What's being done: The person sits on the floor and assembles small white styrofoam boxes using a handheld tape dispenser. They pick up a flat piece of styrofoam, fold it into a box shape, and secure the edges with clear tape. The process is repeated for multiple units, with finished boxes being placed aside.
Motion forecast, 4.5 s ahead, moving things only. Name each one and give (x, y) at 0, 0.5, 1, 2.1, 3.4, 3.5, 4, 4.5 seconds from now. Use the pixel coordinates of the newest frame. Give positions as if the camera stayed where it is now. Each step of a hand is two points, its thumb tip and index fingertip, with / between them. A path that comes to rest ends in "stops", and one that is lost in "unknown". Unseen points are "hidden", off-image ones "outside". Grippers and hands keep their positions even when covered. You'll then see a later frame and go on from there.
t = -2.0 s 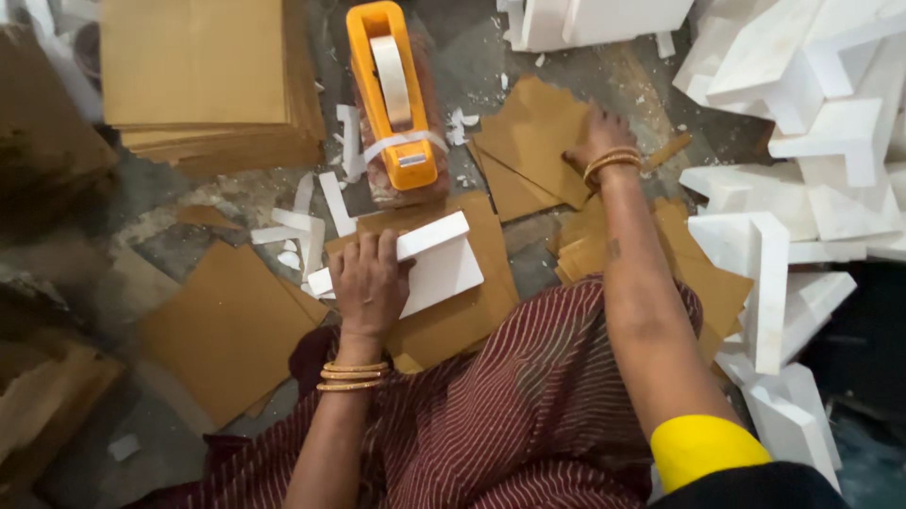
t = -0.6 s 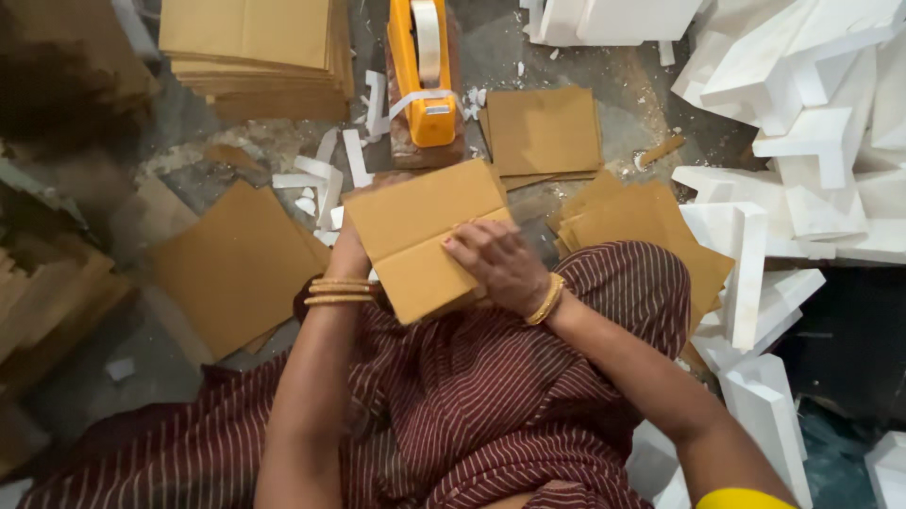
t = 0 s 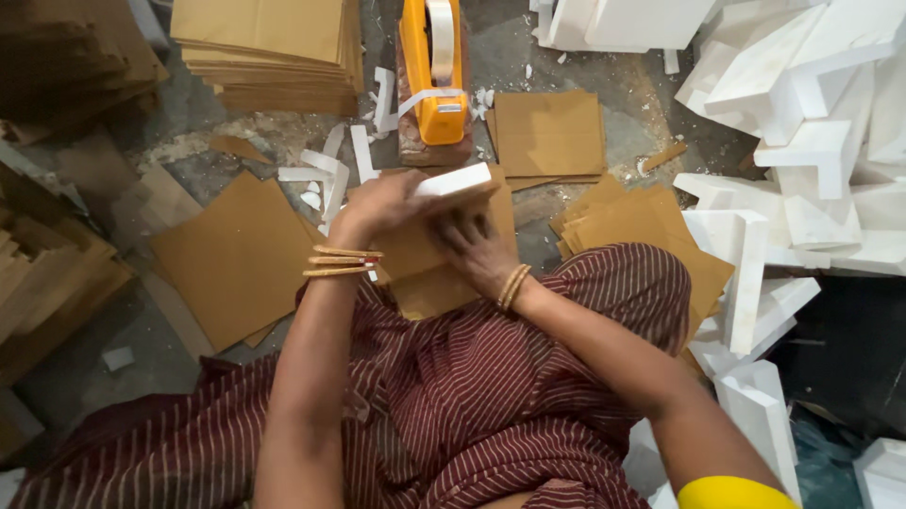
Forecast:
white L-shaped styrofoam piece: (432, 189) (426, 188) (424, 185) (425, 181) (424, 182) (421, 180) (446, 224) (444, 206)
creased brown cardboard sheet: (425, 233) (432, 226) (428, 223) (434, 219) (432, 216) (432, 216) (448, 253) (446, 245)
left hand: (439, 201)/(422, 180) (438, 205)/(416, 182) (434, 203)/(413, 179) (434, 205)/(421, 170) (432, 208)/(418, 177) (432, 208)/(418, 175) (448, 233)/(447, 211) (449, 220)/(442, 193)
right hand: (459, 266)/(432, 231) (431, 260)/(421, 230) (441, 280)/(425, 231) (472, 187)/(469, 187) (465, 139)/(460, 144) (457, 136)/(452, 148) (487, 205)/(470, 185) (493, 224)/(490, 191)

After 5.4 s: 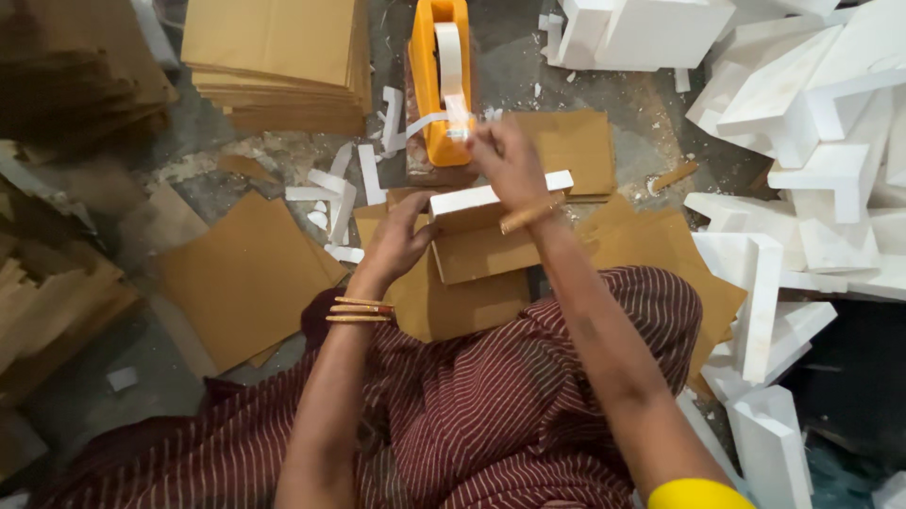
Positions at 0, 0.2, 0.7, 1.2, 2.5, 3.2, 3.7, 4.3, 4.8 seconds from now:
white L-shaped styrofoam piece: (493, 194) (504, 186) (502, 179) (500, 175) (515, 239) (496, 142) (412, 210) (413, 210) (427, 193)
creased brown cardboard sheet: (493, 238) (508, 224) (509, 217) (507, 212) (507, 274) (499, 207) (426, 244) (429, 246) (439, 234)
left hand: (438, 226)/(436, 194) (440, 218)/(439, 191) (463, 201)/(453, 191) (460, 214)/(444, 188) (457, 247)/(451, 229) (447, 239)/(429, 204) (410, 234)/(411, 199) (412, 219)/(416, 196) (425, 213)/(427, 181)
right hand: (472, 145)/(472, 147) (473, 223)/(470, 220) (466, 222)/(462, 216) (462, 226)/(465, 233) (473, 217)/(489, 191) (531, 212)/(534, 191) (497, 182)/(498, 161) (480, 191)/(477, 191) (475, 217)/(472, 217)

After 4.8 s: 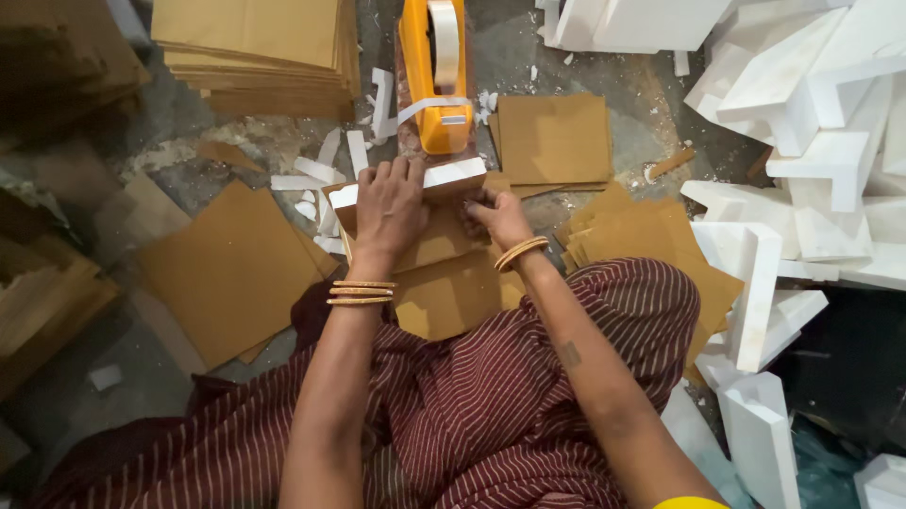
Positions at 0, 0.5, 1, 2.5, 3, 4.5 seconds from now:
white L-shaped styrofoam piece: (419, 180) (421, 183) (420, 195) (470, 192) (493, 182) (493, 230)
creased brown cardboard sheet: (432, 222) (432, 225) (432, 230) (468, 229) (498, 220) (493, 268)
left hand: (417, 200)/(419, 167) (418, 204)/(422, 173) (416, 212)/(424, 174) (414, 213)/(416, 183) (427, 197)/(429, 161) (426, 232)/(440, 205)
right hand: (468, 204)/(464, 204) (487, 187)/(485, 169) (453, 162)/(446, 167) (444, 95)/(441, 107) (450, 219)/(446, 214) (466, 198)/(472, 204)

